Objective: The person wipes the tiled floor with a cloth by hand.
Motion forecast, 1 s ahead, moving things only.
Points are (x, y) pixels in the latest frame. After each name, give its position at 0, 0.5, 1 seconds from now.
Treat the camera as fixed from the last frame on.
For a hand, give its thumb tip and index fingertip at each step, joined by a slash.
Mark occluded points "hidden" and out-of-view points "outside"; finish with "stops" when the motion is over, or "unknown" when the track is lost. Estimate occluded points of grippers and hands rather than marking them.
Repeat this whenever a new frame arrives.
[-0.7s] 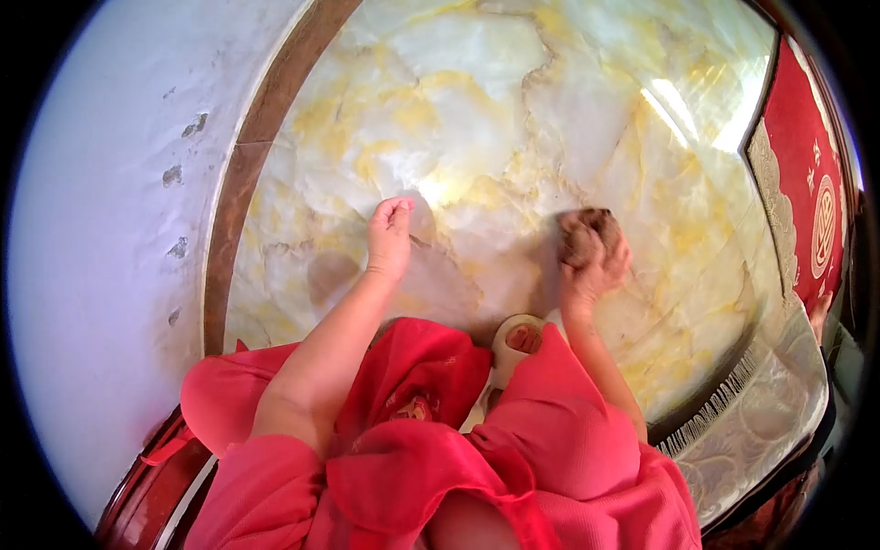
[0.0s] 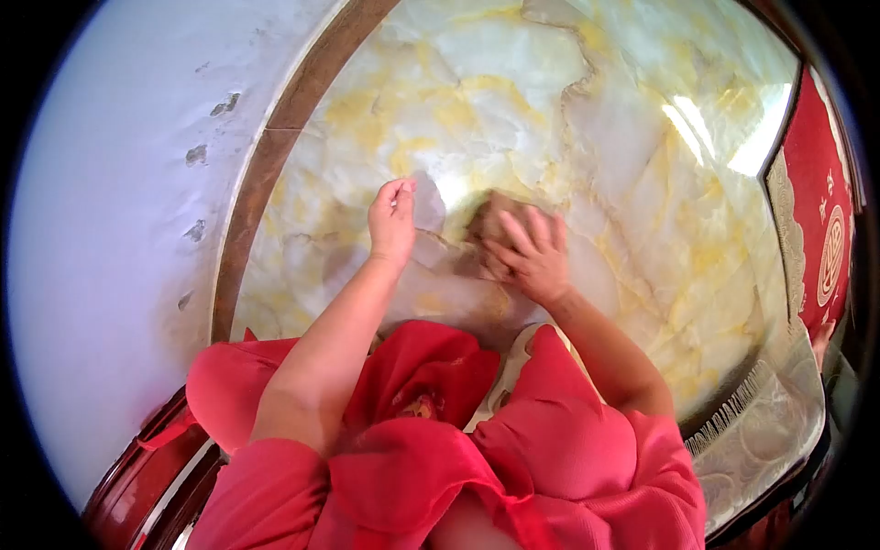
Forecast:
brown cleaning cloth: (505, 231) (553, 63) (592, 226)
left hand: (407, 186)/(410, 183) (412, 215)/(352, 207) (395, 210)/(351, 205)
right hand: (503, 262)/(491, 236) (532, 94)/(538, 62) (586, 256)/(582, 235)

